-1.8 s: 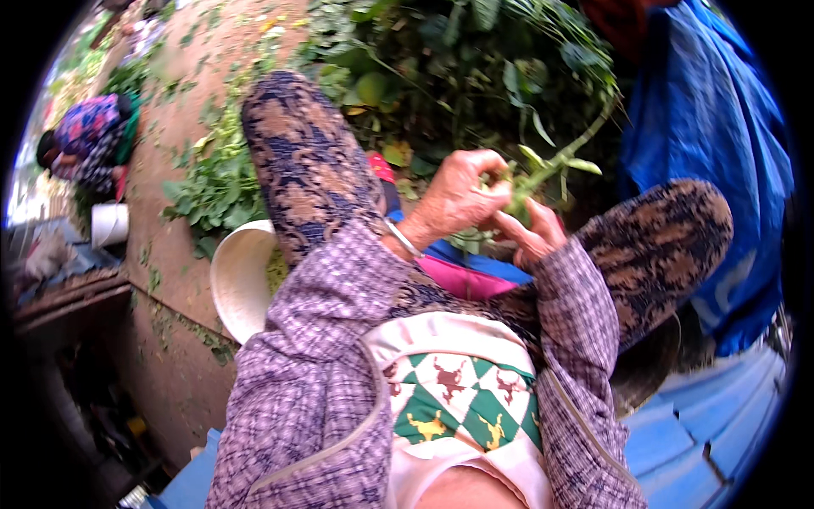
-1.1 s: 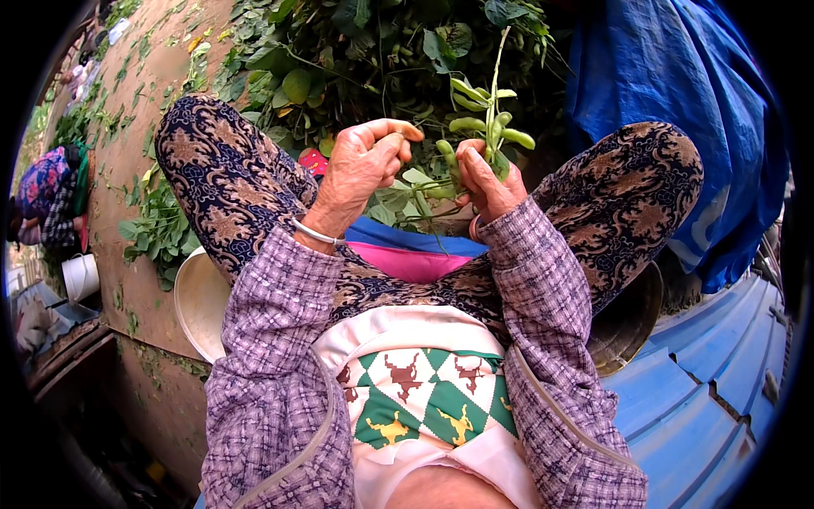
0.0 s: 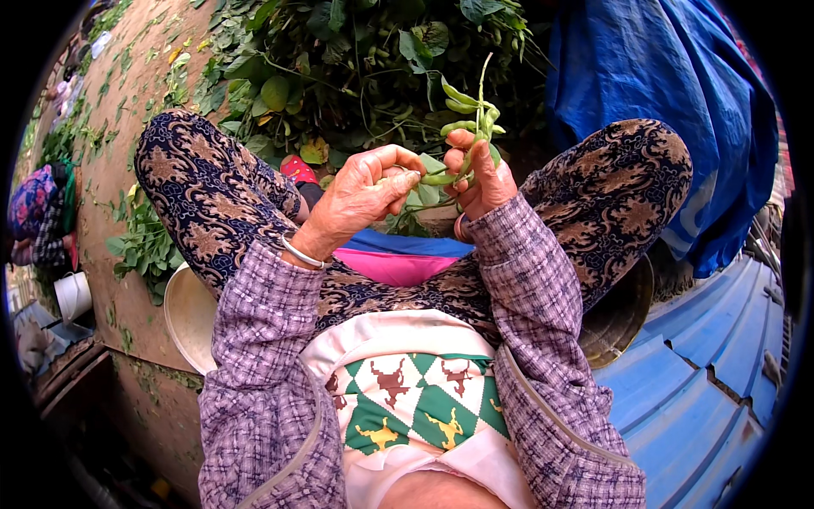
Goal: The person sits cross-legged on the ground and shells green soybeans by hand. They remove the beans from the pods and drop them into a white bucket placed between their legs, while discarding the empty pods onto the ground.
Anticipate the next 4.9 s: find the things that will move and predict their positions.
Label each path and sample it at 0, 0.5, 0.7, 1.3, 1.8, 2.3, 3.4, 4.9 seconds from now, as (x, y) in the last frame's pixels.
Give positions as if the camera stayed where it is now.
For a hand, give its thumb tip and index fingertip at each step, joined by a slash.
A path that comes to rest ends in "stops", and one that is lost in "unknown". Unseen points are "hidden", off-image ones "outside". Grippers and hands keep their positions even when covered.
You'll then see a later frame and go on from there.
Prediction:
thin soybean stalk with pods: (478, 132) (472, 135) (458, 129) (434, 128) (432, 125) (442, 124) (444, 109) (426, 92)
handful of shelled soybeans: hidden hidden hidden hidden hidden hidden (396, 150) (379, 141)
left hand: (417, 175)/(421, 180) (411, 167)/(416, 169) (406, 157)/(407, 164) (392, 158)/(404, 157) (403, 154)/(409, 156) (418, 165)/(421, 170) (426, 138)/(423, 144) (408, 129)/(405, 130)
right hand: (479, 138)/(450, 137) (438, 145)/(430, 141) (411, 164)/(409, 153) (412, 175)/(402, 142) (421, 174)/(395, 137) (430, 181)/(409, 141) (436, 138)/(424, 123) (414, 137)/(408, 110)

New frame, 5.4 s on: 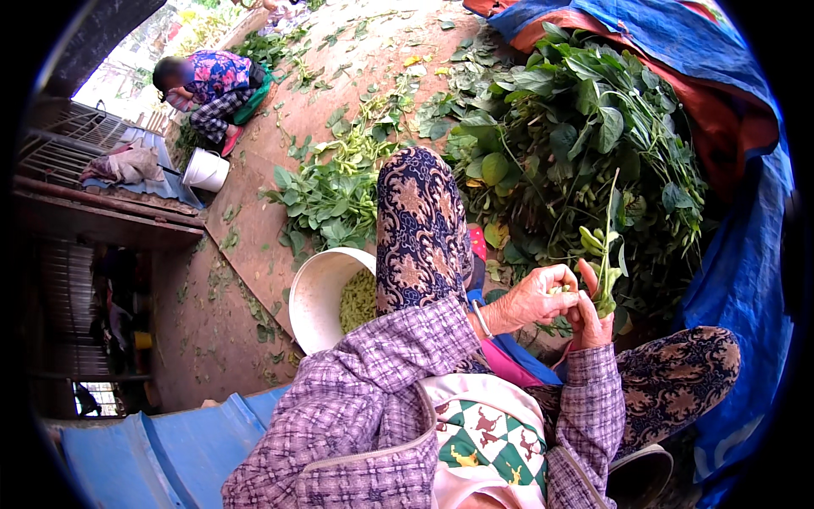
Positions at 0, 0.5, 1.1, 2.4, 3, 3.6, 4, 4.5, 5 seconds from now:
thin soybean stalk with pods: (604, 265) (593, 273) (575, 277) (349, 119) hidden hidden hidden hidden hidden
thick soybean stalk with pods: hidden hidden hidden hidden hidden (607, 286) (597, 301) (603, 280) (603, 307)
handful of shelled soybeans: (558, 290) (510, 269) hidden hidden hidden hidden hidden hidden hidden
left hand: (580, 297)/(576, 294) (521, 275)/(527, 273) (354, 279)/(358, 276) (340, 120)/(335, 108) (549, 242)/(558, 236) (578, 286)/(576, 285) (583, 315)/(577, 317) (586, 306)/(589, 304) (580, 335)/(592, 324)
right hand: (581, 292)/(584, 265) (572, 301)/(570, 273) (554, 303)/(549, 286) (527, 337)/(529, 321) (531, 333)/(533, 321) (570, 333)/(570, 337) (589, 324)/(592, 324) (631, 315)/(625, 313) (623, 317)/(629, 303)

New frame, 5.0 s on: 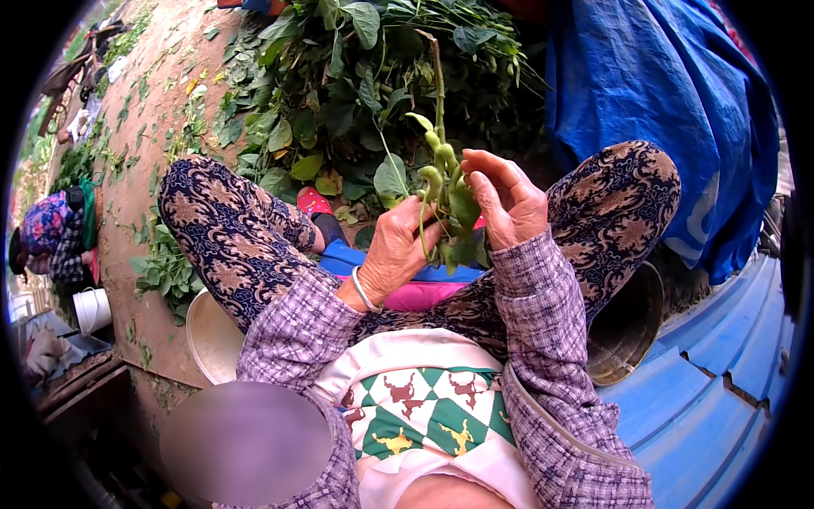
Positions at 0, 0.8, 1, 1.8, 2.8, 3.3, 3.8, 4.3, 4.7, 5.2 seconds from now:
thick soybean stalk with pods: (446, 181) (463, 210) (462, 204) (462, 210) (464, 210) (462, 207) (462, 209) (466, 193) (469, 192) (481, 193)
left hand: (444, 224)/(449, 205) (410, 211)/(417, 212) (415, 197)/(423, 198) (433, 208)/(435, 211) (424, 204)/(438, 201) (428, 199)/(440, 191) (440, 206)/(448, 198) (443, 191)/(441, 197) (451, 205)/(447, 204) (461, 205)/(456, 206)
right hand: (474, 176)/(472, 158) (473, 195)/(461, 187) (470, 200)/(461, 189) (460, 205)/(456, 200) (461, 205)/(450, 206) (462, 197)/(448, 206) (467, 205)/(452, 211) (455, 194)/(449, 196) (459, 192)/(450, 198) (468, 185)/(458, 203)

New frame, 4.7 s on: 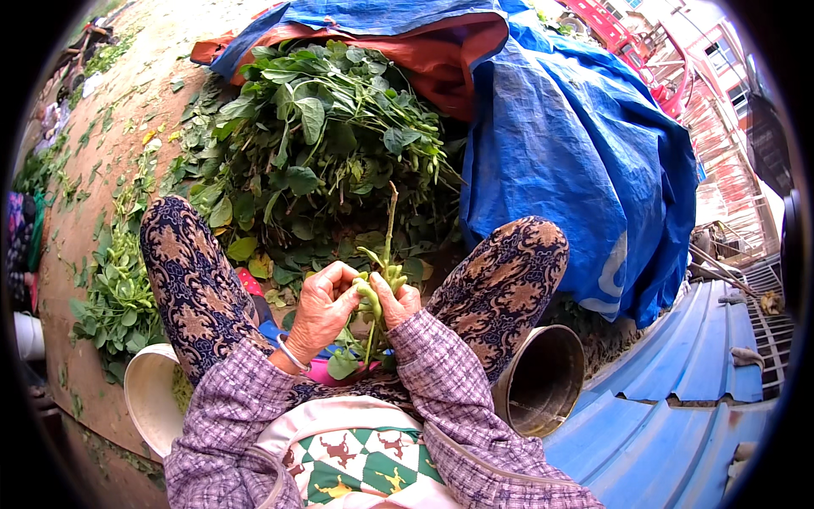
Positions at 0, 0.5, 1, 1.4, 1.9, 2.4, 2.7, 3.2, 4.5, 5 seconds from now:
thick soybean stalk with pods: (382, 277) (391, 278) (392, 296) (395, 297) (394, 300) (390, 301) (392, 300) (393, 298) (398, 295) (387, 296)
left hand: (366, 288)/(362, 287) (373, 288)/(369, 289) (380, 298)/(381, 288) (368, 298)/(375, 291) (366, 298)/(371, 300) (357, 295)/(371, 295) (362, 295)/(375, 288) (367, 297)/(370, 298) (353, 290)/(361, 290) (355, 292)/(363, 294)
right hand: (374, 277)/(366, 283) (382, 272)/(374, 287) (385, 285)/(374, 294) (387, 288)/(379, 299) (380, 299)/(380, 286) (374, 305)/(376, 286) (374, 306)/(370, 283) (375, 302)/(372, 278) (385, 286)/(381, 275) (376, 294)/(367, 275)

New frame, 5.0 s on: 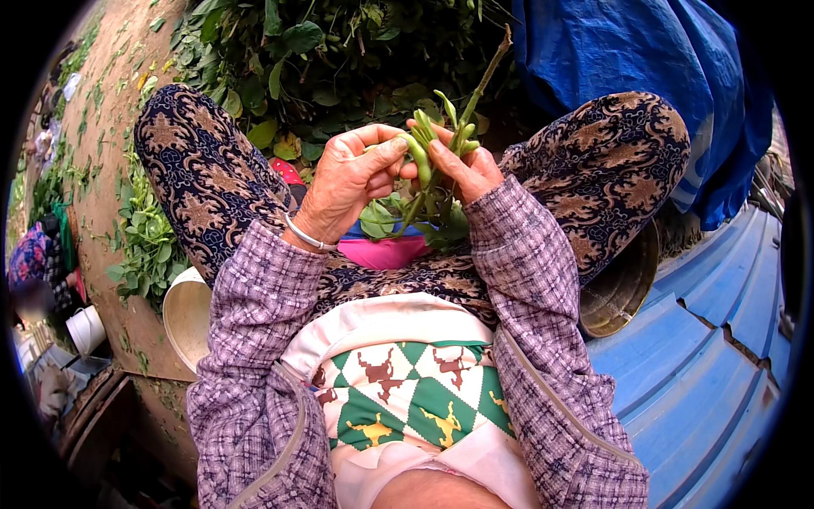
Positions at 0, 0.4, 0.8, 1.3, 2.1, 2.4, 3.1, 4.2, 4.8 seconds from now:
thick soybean stalk with pods: (445, 145) (452, 150) (447, 155) (450, 155) (445, 154) (444, 151) (460, 159) (456, 147) (434, 145)
left hand: (401, 142)/(412, 144) (403, 149)/(421, 153) (409, 161)/(423, 160) (409, 158)/(425, 166) (412, 153)/(410, 166) (416, 147)/(412, 159) (427, 156)/(421, 160) (431, 171)/(433, 163) (399, 152)/(400, 156)
right hand: (429, 145)/(415, 124) (427, 174)/(427, 126) (425, 187)/(419, 136) (428, 184)/(423, 133) (417, 193)/(417, 133) (416, 183)/(422, 128) (439, 156)/(431, 117) (420, 149)/(416, 127) (451, 126)/(435, 116)

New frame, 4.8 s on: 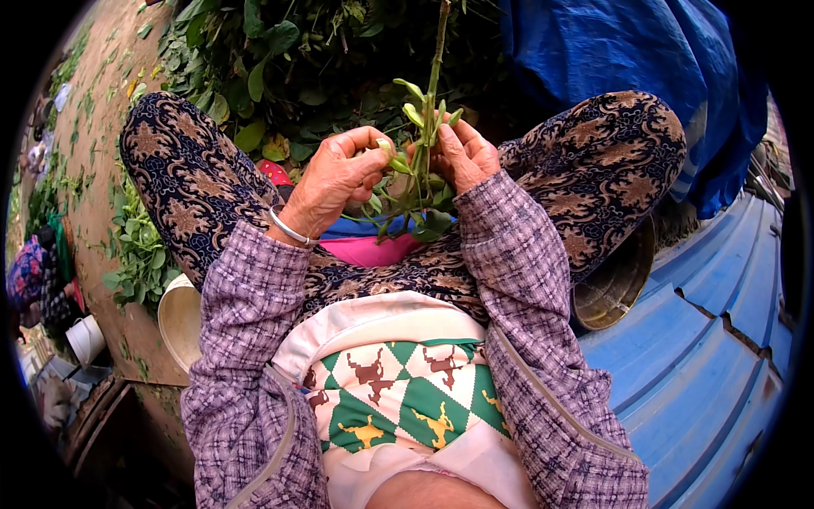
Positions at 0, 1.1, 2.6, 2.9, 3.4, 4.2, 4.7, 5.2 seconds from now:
thick soybean stalk with pods: (425, 143) (443, 149) (450, 174) (450, 178) (448, 189) (445, 164) (453, 172) (456, 171)
left hand: (389, 150)/(391, 155) (397, 160)/(413, 138) (411, 143)/(422, 143) (409, 141)/(420, 143) (415, 150)/(420, 154) (417, 130)/(419, 138) (425, 144)/(424, 147) (429, 141)/(427, 139)
right hand: (442, 122)/(426, 112) (461, 123)/(434, 135) (450, 144)/(432, 146) (449, 134)/(429, 145) (448, 144)/(430, 155) (447, 133)/(434, 144) (462, 121)/(440, 138) (468, 137)/(444, 148)

